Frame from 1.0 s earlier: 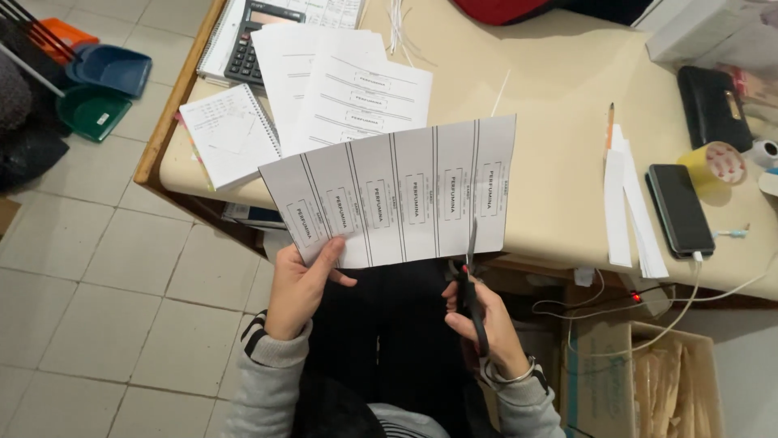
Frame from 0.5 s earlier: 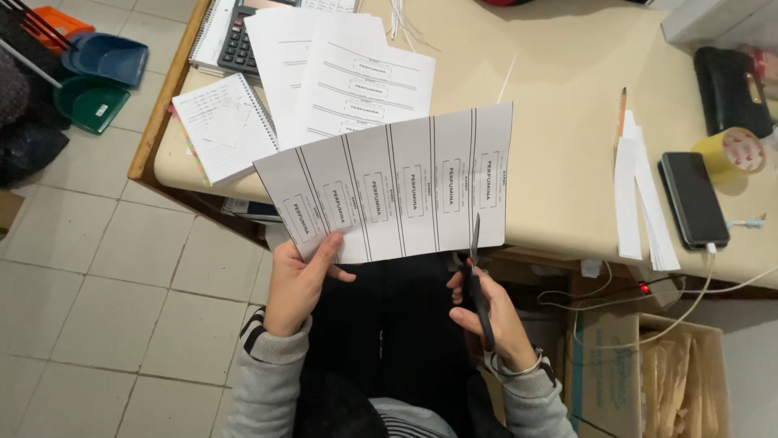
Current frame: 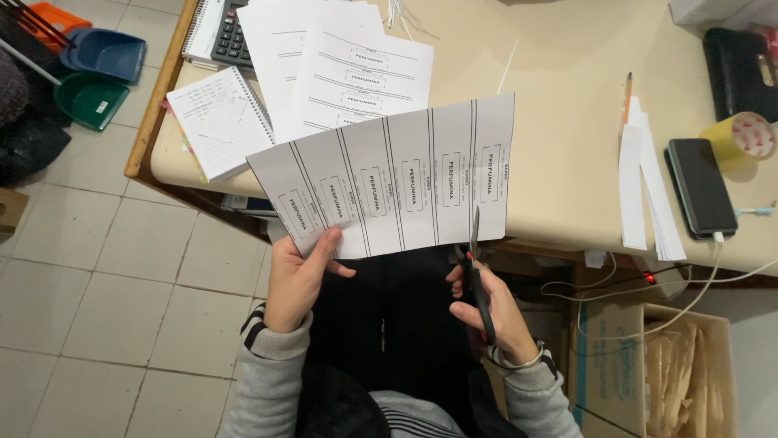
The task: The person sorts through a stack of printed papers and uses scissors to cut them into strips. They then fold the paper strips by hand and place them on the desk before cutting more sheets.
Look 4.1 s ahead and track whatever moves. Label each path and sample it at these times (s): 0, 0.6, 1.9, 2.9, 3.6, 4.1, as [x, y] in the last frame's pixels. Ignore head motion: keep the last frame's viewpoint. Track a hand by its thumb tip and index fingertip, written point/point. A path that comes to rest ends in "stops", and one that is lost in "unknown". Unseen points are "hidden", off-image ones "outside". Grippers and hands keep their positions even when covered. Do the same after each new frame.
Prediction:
printed label sheet: [387, 183] [384, 183] [381, 183] [387, 195] [409, 213] [410, 214]
black and red scissors: [473, 270] [472, 271] [468, 263] [473, 270] [485, 281] [485, 283]
printed label strip: hidden hidden hidden [494, 177] [510, 204] [510, 204]
left hand: [333, 230]/[344, 225] [333, 230]/[345, 227] [333, 232]/[344, 226] [340, 238]/[352, 235] [357, 251]/[368, 246] [357, 251]/[369, 248]
right hand: [452, 308]/[454, 279] [451, 308]/[453, 277] [450, 291]/[455, 296] [451, 295]/[456, 294] [461, 286]/[459, 282] [459, 282]/[458, 279]

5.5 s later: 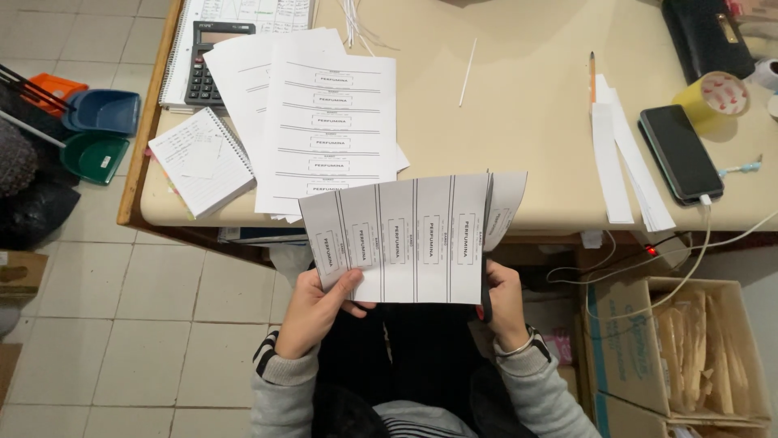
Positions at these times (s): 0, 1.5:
printed label sheet: [404, 240] [412, 149]
black and red scissors: [485, 277] [540, 179]
printed label strip: [503, 212] [510, 149]
left hand: [356, 273]/[368, 269] [380, 186]/[383, 183]
right hand: [460, 281]/[460, 269] [518, 193]/[509, 204]

